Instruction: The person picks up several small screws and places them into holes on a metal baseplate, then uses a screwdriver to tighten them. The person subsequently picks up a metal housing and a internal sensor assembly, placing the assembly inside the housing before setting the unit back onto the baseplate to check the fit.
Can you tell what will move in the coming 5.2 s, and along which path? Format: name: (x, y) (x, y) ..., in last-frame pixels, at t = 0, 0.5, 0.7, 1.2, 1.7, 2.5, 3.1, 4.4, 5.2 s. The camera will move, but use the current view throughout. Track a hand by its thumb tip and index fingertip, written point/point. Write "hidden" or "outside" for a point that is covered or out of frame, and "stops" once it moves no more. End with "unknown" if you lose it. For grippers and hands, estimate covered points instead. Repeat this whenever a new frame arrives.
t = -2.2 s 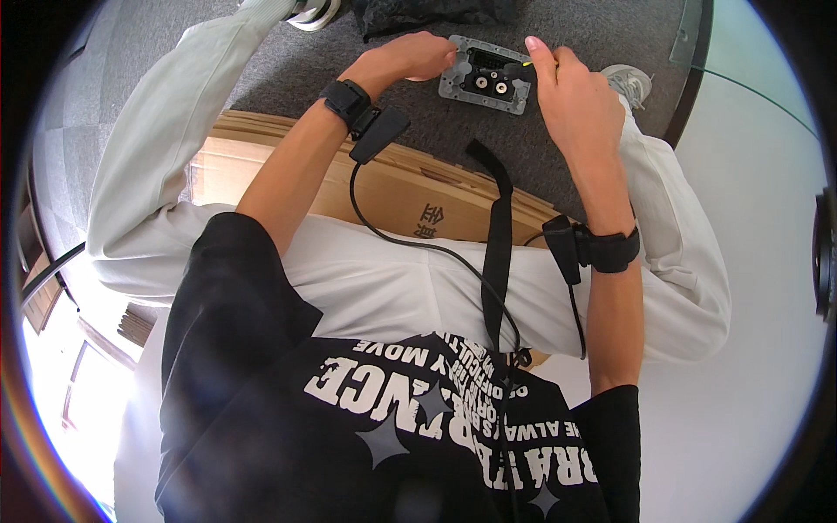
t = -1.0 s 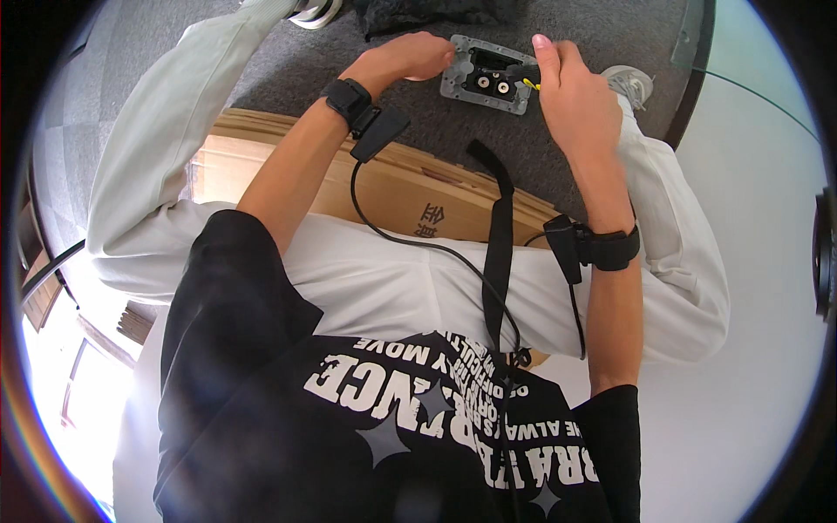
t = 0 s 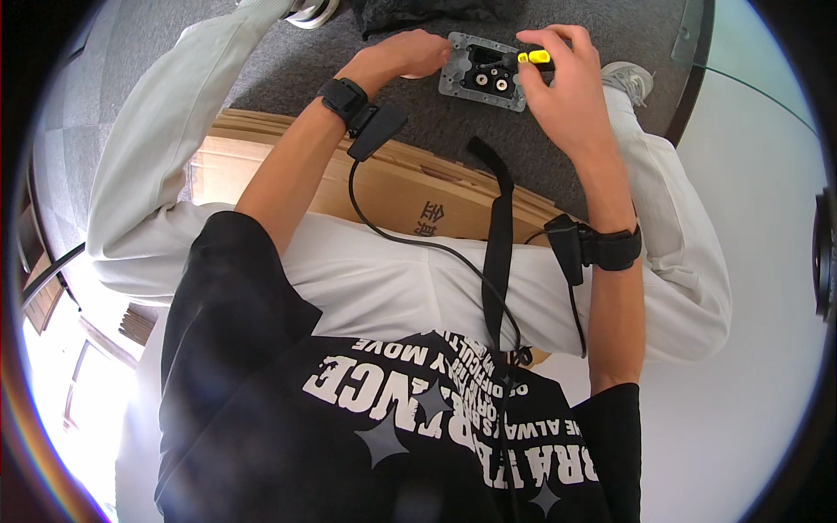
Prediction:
left hand: (443, 56)/(440, 56) (443, 53)/(441, 53) (456, 57)/(454, 53) (505, 67)/(514, 50) (517, 71)/(521, 55) (520, 75)/(548, 55) (526, 85)/(541, 56) (520, 70)/(529, 56) (520, 72)/(547, 60)
right hand: (523, 58)/(528, 37) (533, 54)/(535, 27) (524, 55)/(533, 27) (527, 54)/(551, 58) (522, 46)/(535, 30) (532, 49)/(549, 34) (535, 46)/(539, 41) (557, 57)/(559, 45) (542, 72)/(547, 41)

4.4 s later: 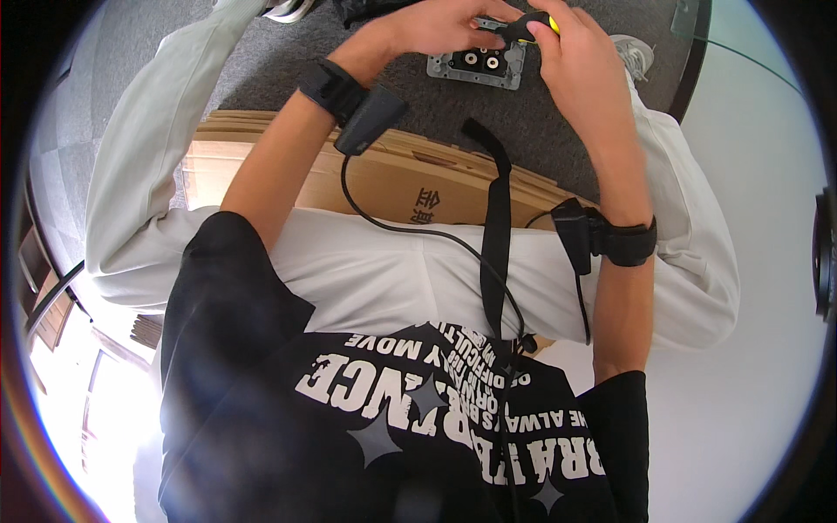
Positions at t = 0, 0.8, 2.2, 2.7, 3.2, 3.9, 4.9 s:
black and yellow screwdriver: (524, 27) (527, 40) (636, 95) (639, 94) (624, 87) (604, 83) (585, 75)
left hand: (506, 46)/(515, 31) (506, 48)/(534, 33) (450, 50)/(460, 43) (452, 48)/(460, 41) (384, 7)/(381, 2) (352, 39)/(357, 32) (334, 21)/(342, 15)
right hand: (543, 28)/(545, 16) (529, 46)/(531, 13) (644, 101)/(655, 88) (647, 99)/(656, 86) (634, 92)/(648, 71) (615, 92)/(615, 66) (589, 78)/(594, 64)

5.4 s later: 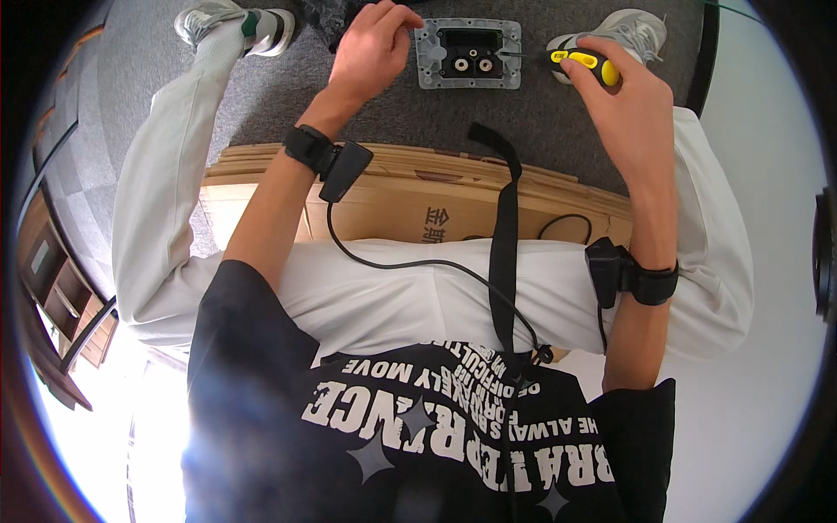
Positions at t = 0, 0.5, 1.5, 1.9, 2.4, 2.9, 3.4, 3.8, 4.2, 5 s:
black and yellow screwdriver: (565, 60) (564, 66) (560, 67) (526, 61) (524, 52) (540, 54) (530, 48) (544, 48) (530, 33) (550, 21)
gray metal housing with green seal: (468, 54) (468, 54) (487, 53) (486, 54) (472, 57) stops
left hand: (405, 27)/(416, 23) (419, 31)/(429, 28) (471, 79)/(477, 25) (467, 79)/(478, 24) (495, 67)/(506, 32) (518, 64)/(523, 49) (532, 66)/(532, 41) (513, 62)/(539, 39) (517, 49)/(534, 29) (527, 46)/(548, 26)
right hand: (568, 62)/(584, 45) (553, 65)/(576, 61) (555, 53)/(577, 84) (543, 68)/(560, 81) (551, 82)/(545, 62) (547, 53)/(573, 50) (527, 63)/(535, 41) (552, 39)/outside (549, 42)/(543, 30) (538, 28)/(554, 15)

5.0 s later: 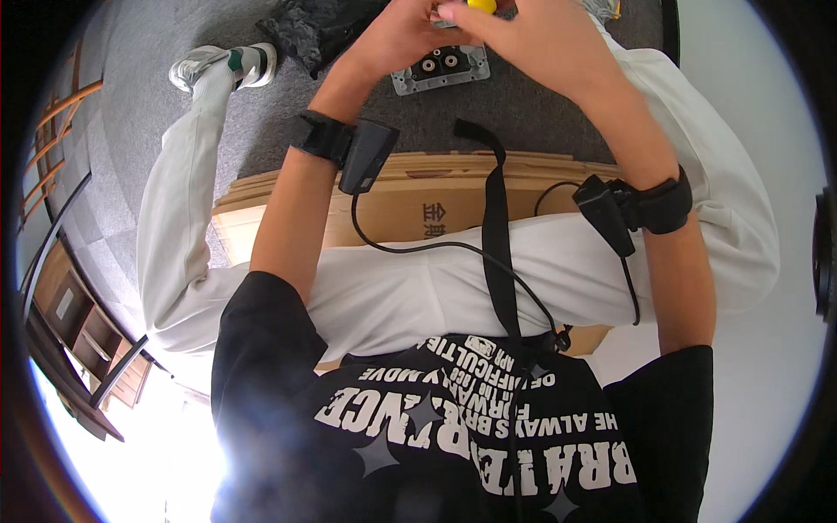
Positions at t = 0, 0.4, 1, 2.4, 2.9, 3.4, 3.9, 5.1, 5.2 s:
black and yellow screwdriver: (479, 7) (481, 15) (490, 12) (469, 12) (458, 15) (481, 19) (501, 11) (494, 19) (486, 19)
right hand: (461, 14)/outside (479, 18)/(469, 6) (489, 17)/outside (487, 9)/(499, 14) (474, 4)/(488, 5) (482, 7)/(508, 12) (481, 12)/outside (484, 22)/(480, 12) (494, 24)/(496, 19)

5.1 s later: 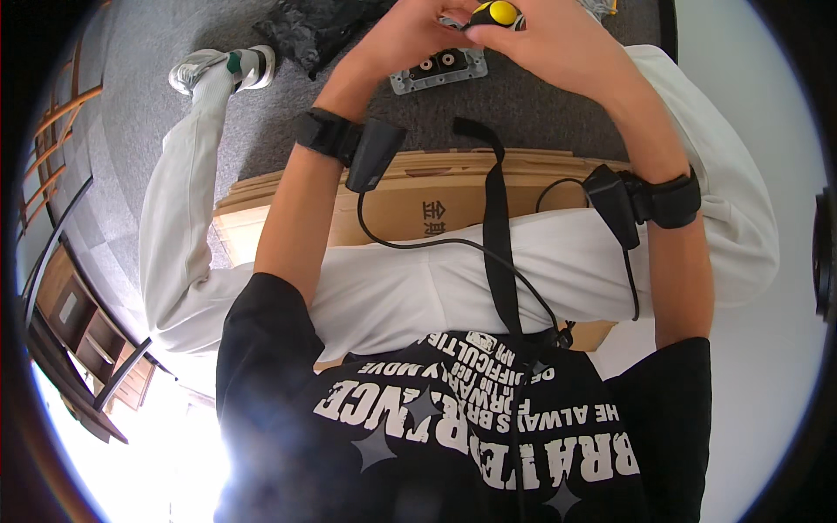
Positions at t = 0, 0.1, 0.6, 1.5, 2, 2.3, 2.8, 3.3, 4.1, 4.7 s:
black and yellow screwdriver: (492, 17) (484, 18) (483, 22) (503, 20) (589, 20) (599, 30) (588, 23) (530, 26) (542, 23) (538, 17)
left hand: (484, 40)/(492, 17) (473, 33)/(479, 11) (488, 43)/(479, 17) (476, 56)/(478, 22) (456, 47)/(448, 37) (446, 54)/(442, 46) (404, 40)/(401, 33) (349, 63)/(349, 60) (366, 73)/(365, 68) (361, 73)/(362, 66)
right hand: (481, 20)/(478, 11) (492, 22)/(494, 17) outside (499, 19)/(511, 11) (608, 26)/outside (612, 30)/(610, 5) (603, 24)/(603, 2) (574, 32)/(569, 10) (565, 32)/(563, 9) (556, 19)/(557, 0)

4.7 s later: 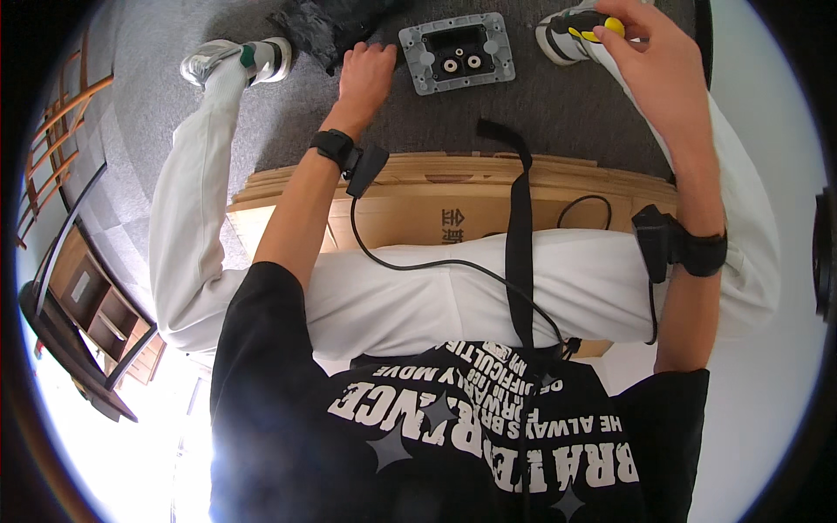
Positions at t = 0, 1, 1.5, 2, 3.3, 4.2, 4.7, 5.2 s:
black and yellow screwdriver: (585, 30) (534, 9) (513, 16) stops
gray metal housing with green seal: (456, 54) (463, 54) (475, 67) (478, 65) (492, 81) (485, 80) (464, 80) (517, 88)
black sensor assembly insert: (462, 61) (464, 64) (475, 88) hidden (489, 63) (501, 90) (481, 97) outside
left hand: (386, 64)/(387, 57) (445, 41)/(405, 25) (449, 95)/(435, 62) (449, 103)/(462, 57) (450, 111)/(476, 86) (459, 130)/(372, 71) (435, 120)/(359, 84) (485, 137)/(409, 91)
right hand: (601, 30)/(603, 8) (543, 66)/(542, 43) (505, 81)/(518, 56) (511, 85)/(521, 70) (501, 79)/(515, 77) (529, 132)/(561, 54) (495, 119)/(540, 60) (550, 119)/(588, 60)

